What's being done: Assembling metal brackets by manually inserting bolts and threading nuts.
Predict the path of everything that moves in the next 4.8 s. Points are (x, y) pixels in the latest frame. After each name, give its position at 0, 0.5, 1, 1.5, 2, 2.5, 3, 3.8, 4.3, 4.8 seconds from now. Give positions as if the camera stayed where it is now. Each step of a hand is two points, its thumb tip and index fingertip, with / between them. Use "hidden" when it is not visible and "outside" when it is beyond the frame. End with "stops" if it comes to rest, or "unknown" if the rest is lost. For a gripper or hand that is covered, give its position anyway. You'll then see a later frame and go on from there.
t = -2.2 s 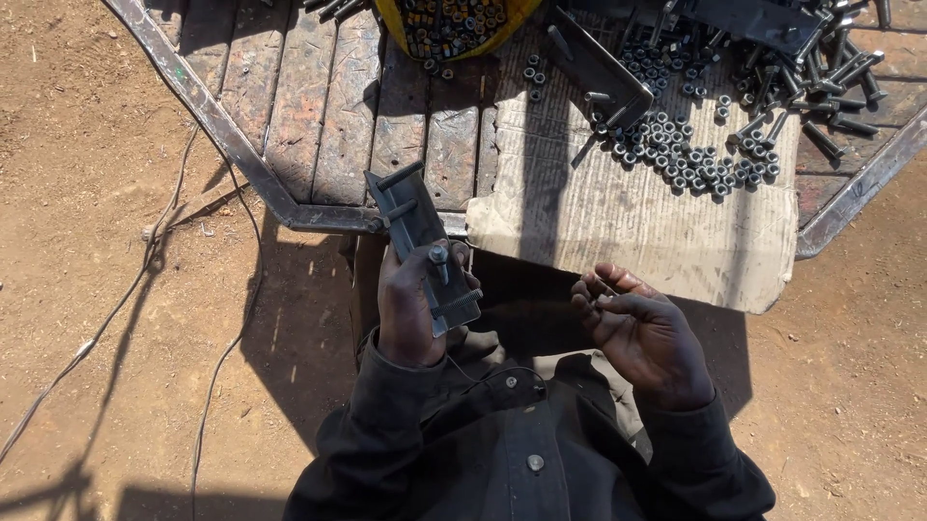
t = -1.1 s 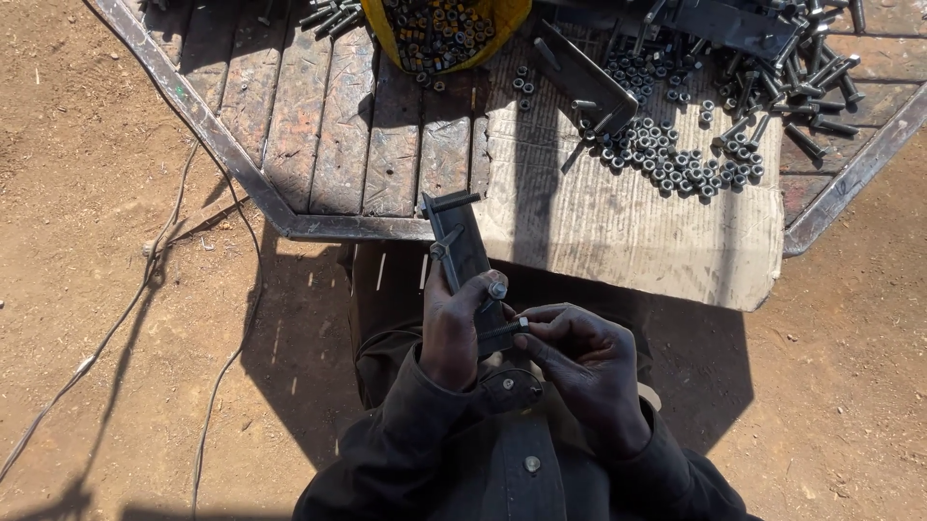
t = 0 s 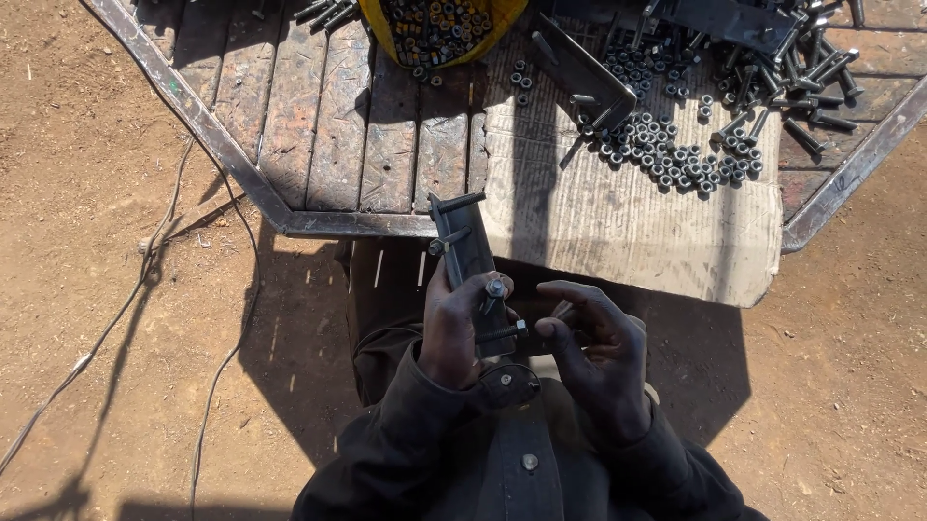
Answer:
steel angle bracket with bolts: (472, 275) (473, 274) (477, 276) (470, 276) (471, 277) (473, 267) (474, 282) (505, 311) (514, 314) (516, 317)
steel hex nut: (520, 327) (517, 326) (518, 332) (515, 331) (513, 331) (511, 333) (515, 349) (522, 378) (526, 384) (527, 386)
left hand: (497, 272)/(486, 259) (498, 273)/(486, 263) (506, 279)/(490, 275) (499, 273)/(482, 267) (501, 275)/(487, 265) (500, 297)/(483, 246) (490, 286)/(431, 201) (516, 311)/(487, 222) (521, 320)/(499, 228) (523, 320)/(500, 230)
right hand: (535, 319)/(537, 284) (527, 317)/(530, 286) (521, 336)/(510, 322) (519, 327)/(516, 318) (511, 336)/(530, 284) (639, 189)/(656, 183) (669, 200)/(664, 174) (553, 254)/(558, 236) (557, 241)/(555, 238) (544, 253)/(551, 231)

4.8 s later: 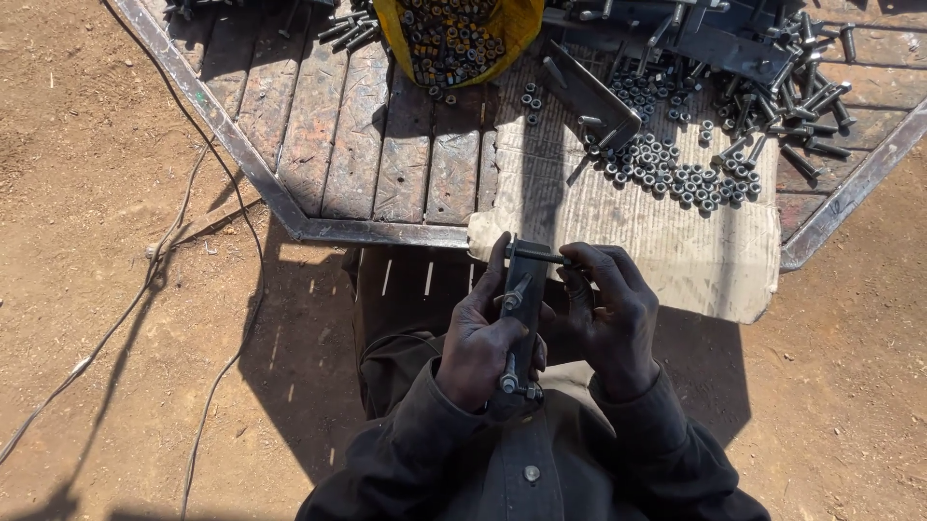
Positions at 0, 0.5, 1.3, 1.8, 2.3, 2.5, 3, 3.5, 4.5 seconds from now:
steel angle bracket with bolts: (521, 326) (527, 333) (516, 331) (492, 316) (269, 56) (258, 34) stops
steel angle bracket with bolts: (589, 95) (589, 95) (589, 95) (589, 95) (589, 95) (589, 95) (615, 100) (592, 90) (556, 251)
steel hex nut: (532, 392) (534, 399) (517, 397) (505, 375) hidden hidden hidden hidden hidden
steel hex nut: (568, 262) (574, 267) (562, 258) (519, 244) hidden hidden hidden hidden hidden
left hand: (529, 328)/(508, 241) (537, 338)/(526, 245) (527, 332)/(540, 287) (499, 303)/(489, 235) (284, 32)/(229, 43) (372, 84)/(354, 65) (620, 60)/(592, 82) (560, 100)/(545, 98) (530, 191)/(540, 197)
right hand: (551, 262)/(558, 242) (620, 253)/(583, 253) (584, 257)/(565, 262) (595, 253)/(569, 281) (597, 263)/(580, 290) (611, 248)/(600, 270) (650, 175)/(693, 157) (642, 156)/(654, 154) (685, 174)/(651, 182)

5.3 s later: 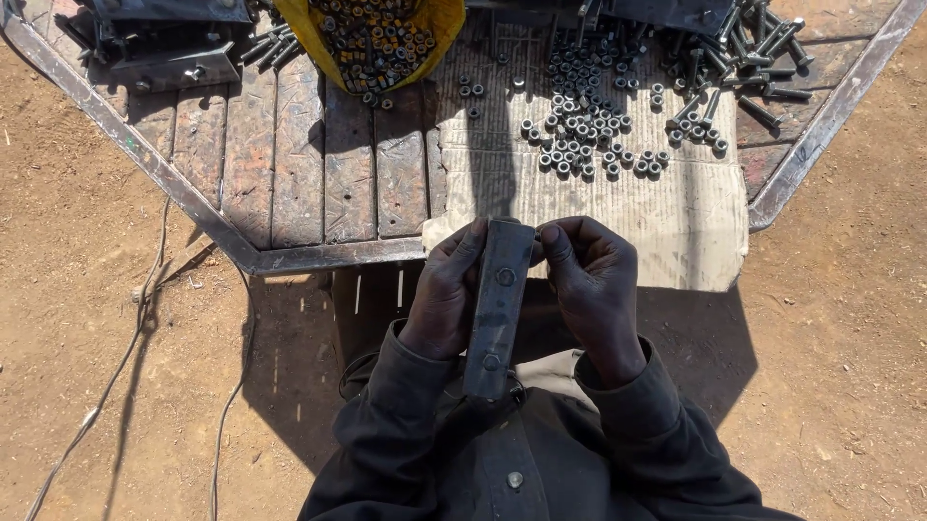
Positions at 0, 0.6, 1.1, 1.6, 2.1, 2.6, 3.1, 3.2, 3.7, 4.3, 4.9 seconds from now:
steel angle bracket with bolts: (498, 308) (490, 305) (486, 314) (488, 325) (466, 331) (462, 337) (459, 349) (464, 353) (471, 345) (456, 345) (451, 343)
steel hex nut: (539, 234) (531, 231) (524, 240) (523, 250) (493, 239) (493, 237) (493, 244) (501, 247) (506, 243) (488, 241) (485, 239)
steel hex nut: hidden hidden hidden hidden (551, 258) (527, 266) (524, 270) (532, 275) (538, 274) (524, 268) (515, 266)
left hand: (484, 224)/(506, 223) (474, 220)/(502, 221) (475, 221)/(507, 223) (473, 232)/(501, 233) (477, 241)/(478, 247) (490, 267)/(474, 254) (487, 277)/(471, 268) (496, 281)/(478, 268) (496, 280)/(481, 269) (476, 283)/(464, 267) (476, 280)/(453, 273)
right hand: (542, 225)/(532, 237) (563, 226)/(537, 227) (557, 232)/(530, 246) (559, 230)/(525, 242) (561, 238)/(526, 247) (540, 251)/(520, 252) (532, 257)/(514, 269) (545, 251)/(521, 279) (549, 250)/(514, 281) (558, 249)/(527, 287) (543, 258)/(521, 283)

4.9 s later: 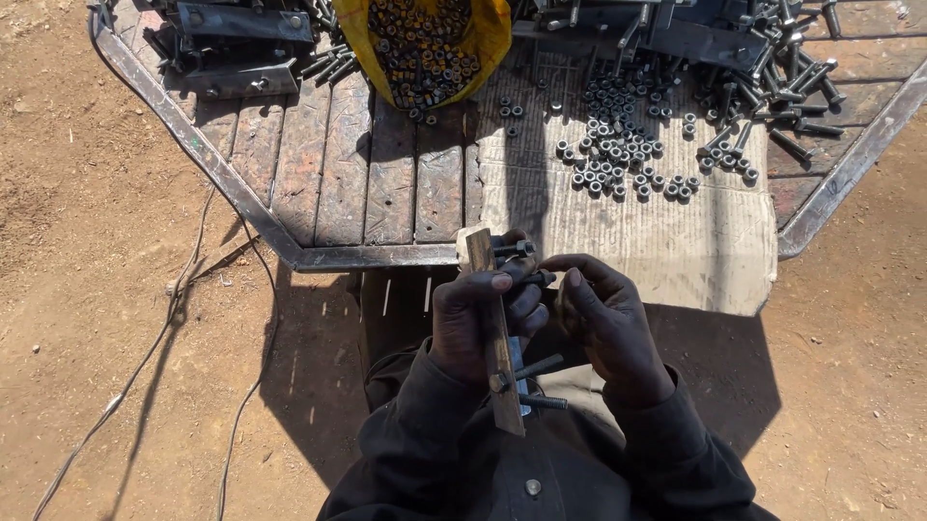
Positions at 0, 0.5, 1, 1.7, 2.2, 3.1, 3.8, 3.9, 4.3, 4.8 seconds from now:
steel angle bracket with bolts: (495, 331) (505, 320) (501, 294) (484, 278) (500, 286) (440, 287) (474, 282) (483, 284) (489, 289) (508, 291)
steel hex nut: (523, 247) (527, 246) (516, 217) (470, 191) (507, 210) (427, 224) (460, 219) (471, 220) (482, 221) (504, 223)
steel hex nut: (546, 278) (544, 267) (543, 256) (516, 223) (543, 235) (471, 229) (506, 229) (518, 234) (527, 237) (551, 243)
steel hex nut: hidden hidden (613, 269) (553, 289) (567, 308) hidden (557, 295) (549, 301) (552, 309) (569, 317)
left hand: (512, 284)/(490, 277) (542, 279)/(521, 258) (530, 285)/(530, 278) (522, 295)/(509, 270) (540, 315)/(520, 272) (481, 295)/(466, 266) (513, 307)/(494, 269) (521, 310)/(502, 271) (526, 316)/(508, 275) (542, 323)/(527, 276)
right hand: (574, 271)/(550, 294) (499, 339)/(501, 348) (604, 280)/(590, 245) (543, 296)/(534, 275) (567, 288)/(552, 323) (530, 362)/(540, 341) (538, 309)/(562, 304) (533, 317)/(555, 309) (536, 316)/(543, 298) (593, 282)/(562, 323)

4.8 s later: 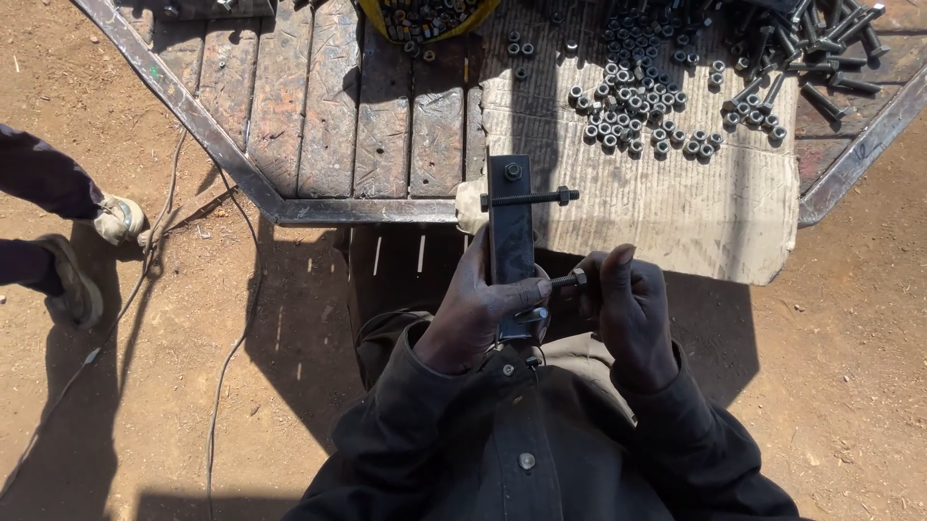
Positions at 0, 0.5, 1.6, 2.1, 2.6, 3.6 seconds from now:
steel angle bracket with bolts: (513, 247) (498, 244) (497, 242) (499, 237) (507, 226) (475, 223)
steel hex nut: (511, 171) (492, 167) (488, 170) hidden hidden hidden
steel hex nut: (563, 195) (545, 184) (541, 187) (535, 191) hidden hidden
steel hex nut: (578, 278) (562, 267) (550, 265) (555, 254) (541, 255) (526, 251)
left hand: (550, 283)/(534, 231) (542, 281)/(523, 234) (538, 261)/(516, 231) (536, 232)/(514, 229) (517, 241)/(512, 225) (481, 219)/(490, 191)
right hand: (608, 240)/(569, 284) (599, 248)/(567, 269) (585, 260)/(574, 265) (546, 302)/(549, 299) (563, 294)/(556, 283) (536, 302)/(547, 300)

